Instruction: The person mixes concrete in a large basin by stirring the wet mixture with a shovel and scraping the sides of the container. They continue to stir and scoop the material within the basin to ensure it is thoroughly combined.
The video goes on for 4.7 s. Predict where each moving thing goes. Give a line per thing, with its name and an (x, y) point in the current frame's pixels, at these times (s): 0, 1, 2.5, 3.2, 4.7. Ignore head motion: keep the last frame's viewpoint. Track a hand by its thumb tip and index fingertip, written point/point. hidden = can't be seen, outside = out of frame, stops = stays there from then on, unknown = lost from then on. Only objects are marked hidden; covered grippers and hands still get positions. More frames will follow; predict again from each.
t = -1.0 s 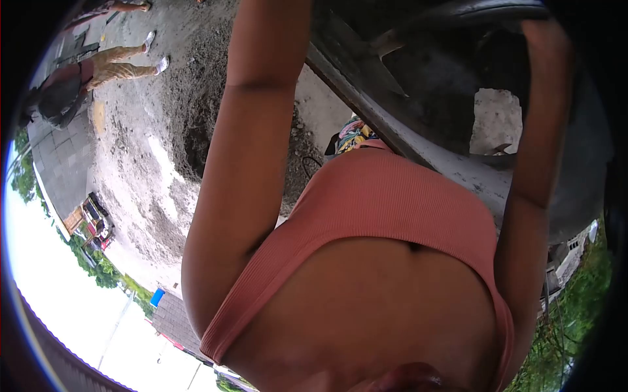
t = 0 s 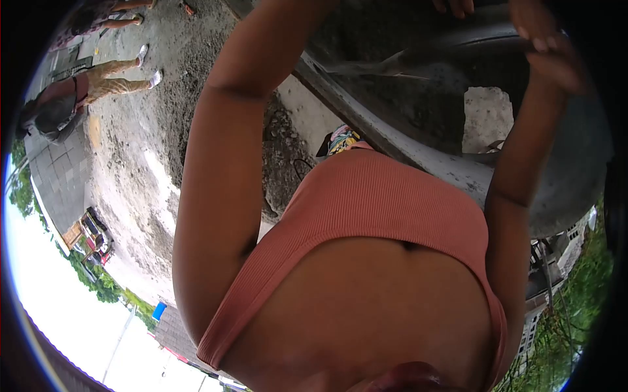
metal shovel with D-handle: hidden hidden (503, 128) (478, 127) (517, 120)

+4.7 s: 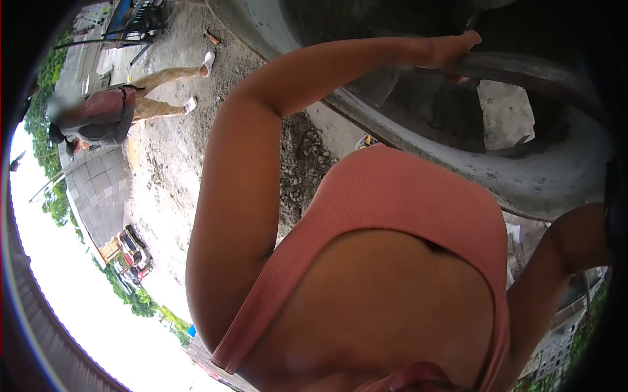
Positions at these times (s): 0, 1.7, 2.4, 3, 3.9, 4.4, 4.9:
metal shovel with D-handle: (496, 67) hidden (543, 89) (541, 107) (499, 64) (487, 67) (508, 59)

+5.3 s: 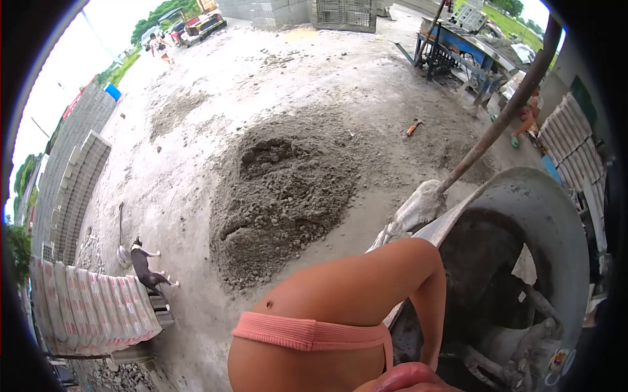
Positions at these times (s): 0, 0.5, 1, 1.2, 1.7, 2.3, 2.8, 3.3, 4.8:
left hand: (417, 379)/(417, 380) (417, 380)/(417, 381) (412, 373)/(412, 373) (412, 370)/(413, 372) (414, 366)/(416, 371) (418, 365)/(419, 370) (431, 372)/(425, 378) outside unknown
right hand: (464, 390)/outside (463, 388)/(465, 391) outside (453, 391)/outside (456, 390)/outside (461, 390)/outside outside outside unknown

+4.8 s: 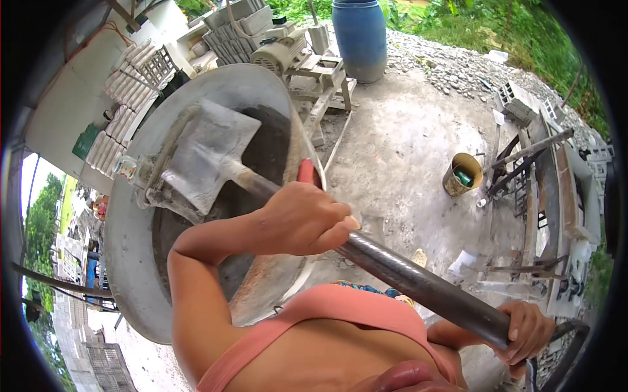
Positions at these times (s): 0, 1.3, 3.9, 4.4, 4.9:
metal shovel with D-handle: (358, 248) (393, 54) (242, 62) (218, 75) (206, 73)
left hand: (349, 224)/(327, 226) (369, 59)/(361, 69) (185, 74)/(192, 85) (198, 100)/(208, 97) (202, 108)/(211, 101)
right hand: (522, 371)/(532, 350) (480, 55)/(475, 54) (214, 4)/(218, 14) (193, 76)/(196, 78) (190, 79)/(196, 80)

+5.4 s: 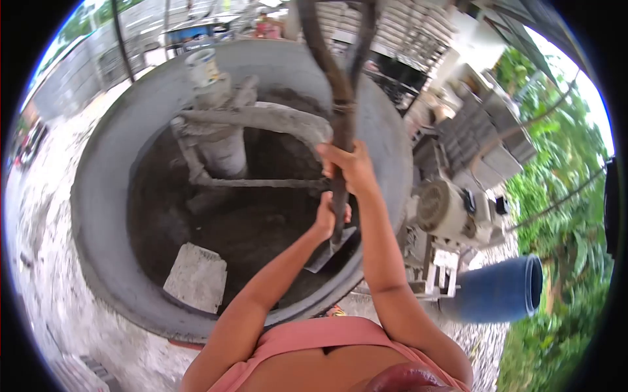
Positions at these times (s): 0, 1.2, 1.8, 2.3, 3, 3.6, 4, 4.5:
metal shovel with D-handle: (341, 171) (342, 187) (347, 192) stops
left hand: (328, 189)/(344, 201) (328, 189)/(346, 207) (338, 193)/(349, 194) (334, 188)/(343, 197) (326, 195)/(346, 196) (332, 189)/(344, 196) (334, 192)/(345, 188) (334, 192)/(345, 188)
right hand: (318, 148)/(326, 152) (325, 150)/(335, 161) (334, 162)/(342, 167) (334, 159)/(340, 162) (334, 161)/(340, 164) (339, 170)/(347, 173) (340, 173)/(348, 175) (344, 177)/(349, 181)

